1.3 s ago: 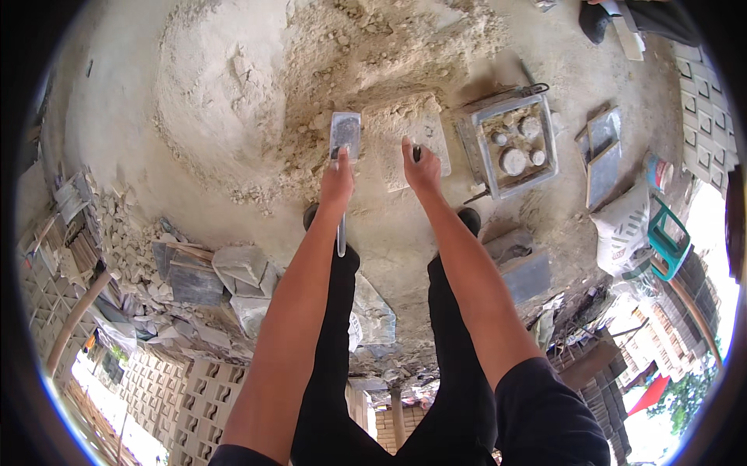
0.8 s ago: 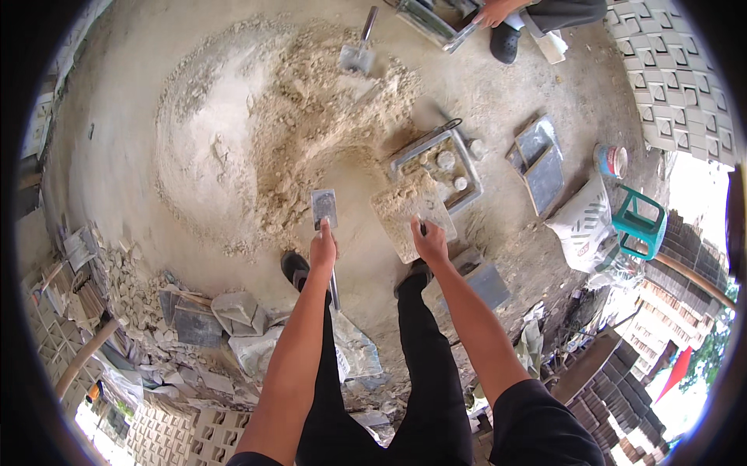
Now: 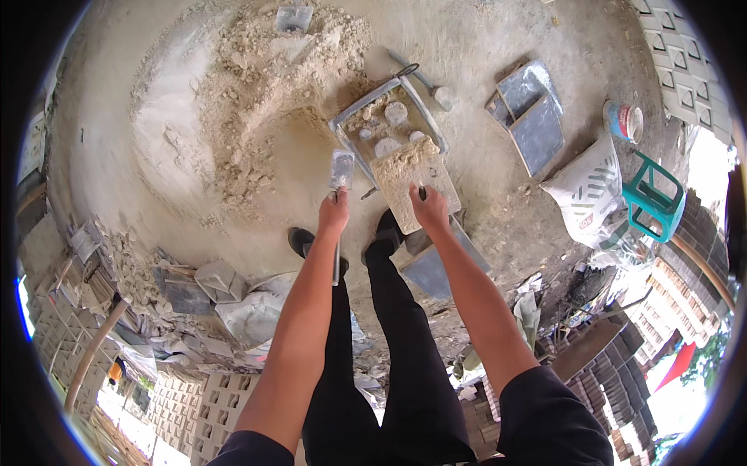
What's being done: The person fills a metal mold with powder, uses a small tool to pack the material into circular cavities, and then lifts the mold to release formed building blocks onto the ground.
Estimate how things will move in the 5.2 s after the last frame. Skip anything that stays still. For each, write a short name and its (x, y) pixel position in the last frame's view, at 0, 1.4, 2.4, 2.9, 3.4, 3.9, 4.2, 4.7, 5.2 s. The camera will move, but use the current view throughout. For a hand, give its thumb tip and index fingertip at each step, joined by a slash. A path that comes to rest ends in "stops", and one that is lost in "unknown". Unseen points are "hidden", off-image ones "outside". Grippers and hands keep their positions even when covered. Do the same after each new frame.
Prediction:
metal tamper with flat rectangular head and long handle: (341, 175) (331, 193) (326, 197) (267, 197) (256, 208) (263, 208) (284, 192) (305, 178) (305, 191)
square plastering float with black handle: (416, 184) (427, 189) (416, 198) (333, 190) (298, 148) (323, 176) (371, 181) (389, 141) (390, 131)
left hand: (341, 187)/(342, 202) (331, 205)/(327, 214) (324, 210)/(325, 218) (272, 206)/(282, 213) (262, 212)/(271, 217) (270, 216)/(280, 223) (288, 203)/(296, 213) (308, 190)/(313, 201) (310, 202)/(315, 214)
right hand: (411, 187)/(421, 198) (421, 179)/(435, 189) (406, 189)/(419, 197) (322, 194)/(338, 194) (290, 146)/(303, 151) (323, 185)/(338, 192) (365, 184)/(365, 199) (392, 135)/(378, 146) (413, 119)/(399, 126)

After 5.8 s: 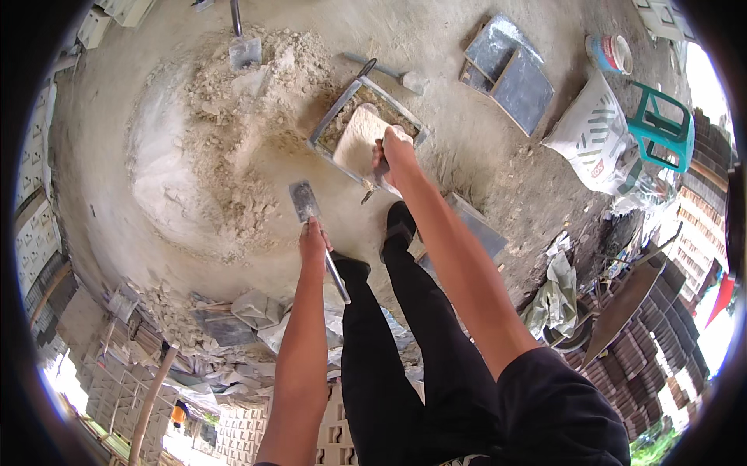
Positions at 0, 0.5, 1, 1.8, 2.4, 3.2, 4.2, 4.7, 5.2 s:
metal tamper with flat rectangular head and long handle: (306, 206) (281, 211) (260, 238) (258, 237) (260, 236) (293, 223) (302, 219) (310, 218) (309, 217)
square plastering float with black handle: (371, 146) (329, 197) (309, 211) (290, 199) (294, 194) (382, 145) (365, 136) (379, 158) (358, 138)
left hand: (312, 216)/(322, 226) (290, 220)/(302, 225) (266, 242)/(278, 247) (262, 242)/(274, 247) (265, 242)/(278, 247) (295, 232)/(306, 239) (304, 230)/(316, 236) stops
right hand: (389, 126)/(380, 144) (321, 203)/(339, 210) (301, 210)/(315, 212) (288, 196)/(304, 197) (292, 195)/(308, 195) (386, 157)/(401, 150) (367, 146)/(378, 128) (380, 177)/(387, 174) (360, 156)/(362, 152)

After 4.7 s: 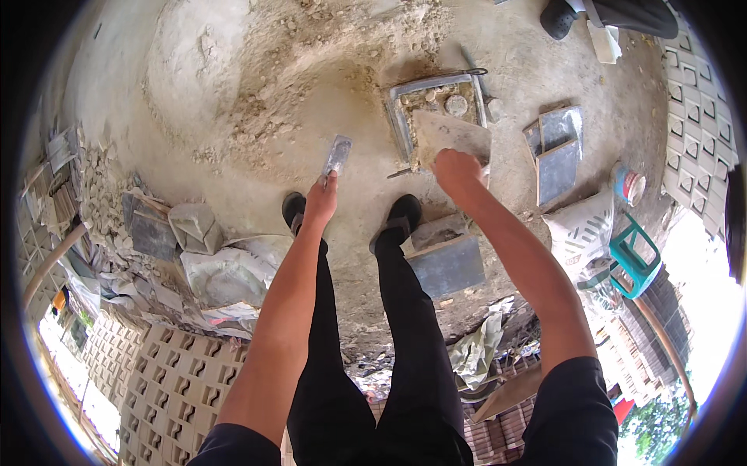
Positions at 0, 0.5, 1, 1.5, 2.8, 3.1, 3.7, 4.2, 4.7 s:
metal tamper with flat rectangular head and long handle: (336, 161) (340, 159) (326, 167) (332, 165) (260, 149) (282, 148) (277, 145) (286, 140) (281, 147)
square plastering float with black handle: (452, 148) (444, 122) (433, 123) (435, 140) (329, 150) (334, 129) (328, 112) (354, 108) (338, 96)
left hand: (335, 172)/(333, 185) (334, 172)/(333, 182) (323, 180)/(324, 193) (331, 177)/(332, 188) (262, 157)/(266, 175) (280, 157)/(285, 173) stops
right hand: (443, 165)/(447, 166) (441, 135)/(440, 133) (426, 133)/(425, 130) (417, 151)/(419, 151) (343, 153)/(350, 162) (341, 135)/(351, 140) (329, 124)/(342, 129) (332, 117)/(335, 127) (332, 103)/(343, 108)

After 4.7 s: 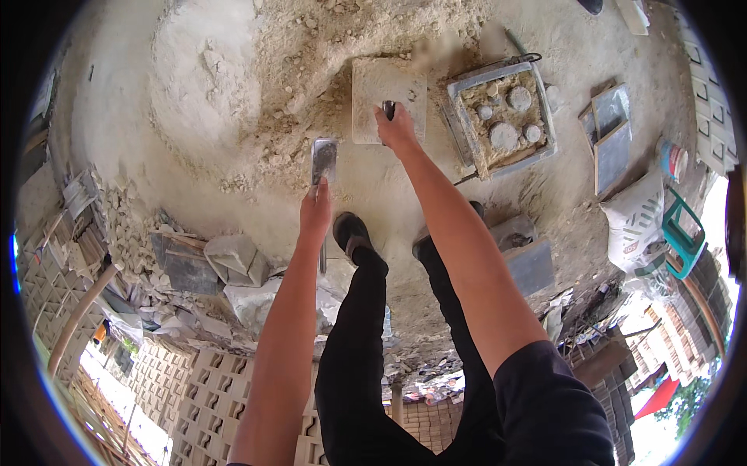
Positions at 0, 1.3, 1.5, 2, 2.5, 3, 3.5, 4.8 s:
metal tamper with flat rectangular head and long handle: (323, 167) (386, 177) (402, 172) (401, 178) (362, 164) (325, 161) (371, 212) (552, 157)
square plastering float with black handle: (389, 101) (491, 154) (498, 147) (520, 178) (425, 172) (368, 104) (374, 110) (374, 110)
left hand: (322, 178)/(328, 198) (384, 191)/(384, 215) (399, 186)/(398, 213) (398, 190)/(400, 216) (359, 176)/(371, 200) (318, 169)/(342, 189) (356, 223)/(401, 246) (415, 164)/(442, 181)
right hand: (374, 108)/(386, 112) (488, 148)/(486, 166) (494, 139)/(494, 162) (515, 163)/(520, 182) (415, 191)/(419, 190) (380, 128)/(381, 120) (414, 297)/(411, 298) (549, 164)/(547, 165)

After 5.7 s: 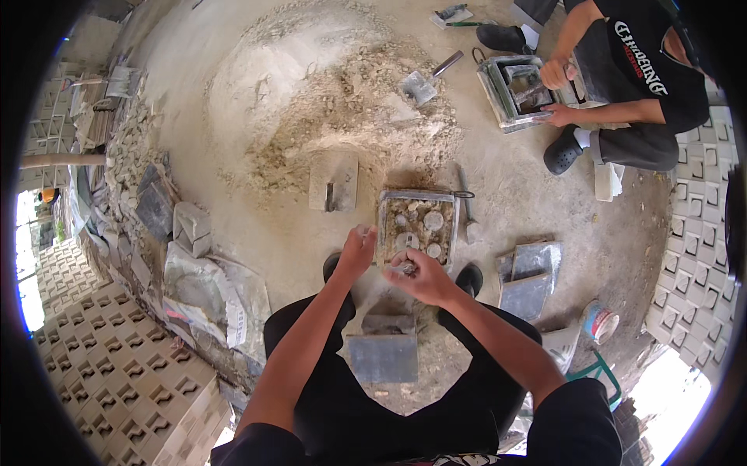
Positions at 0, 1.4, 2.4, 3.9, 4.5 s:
metal tamper with flat rectangular head and long handle: (405, 263) (454, 250) (438, 254) (463, 223) (461, 218)
left hand: (372, 227)/(370, 236) (405, 197)/(404, 190) (397, 204)/(399, 200) (382, 211)/(379, 211) (383, 218)/(370, 211)
right hand: (390, 269)/(405, 272) (474, 224)/(465, 245) (453, 223)/(447, 237) (505, 184)/(483, 202) (483, 189)/(471, 209)

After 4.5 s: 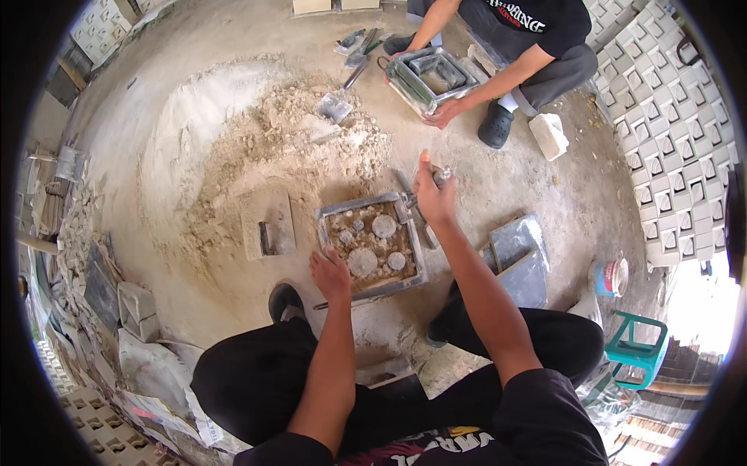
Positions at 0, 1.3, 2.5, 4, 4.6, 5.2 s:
metal tamper with flat rectangular head and long handle: (413, 200) (430, 207) (421, 208) (437, 245) (419, 201) (408, 189)
left hand: (333, 248)/(317, 247) (364, 255)/(345, 233) (389, 263)/(382, 243) (330, 245)/(322, 257) (333, 244)/(329, 261) (330, 245)/(325, 263)
right hand: (425, 157)/(421, 187) (461, 167)/(455, 190) (439, 167)/(434, 192) (440, 215)/(435, 238) (429, 181)/(421, 204) (409, 145)/(407, 170)

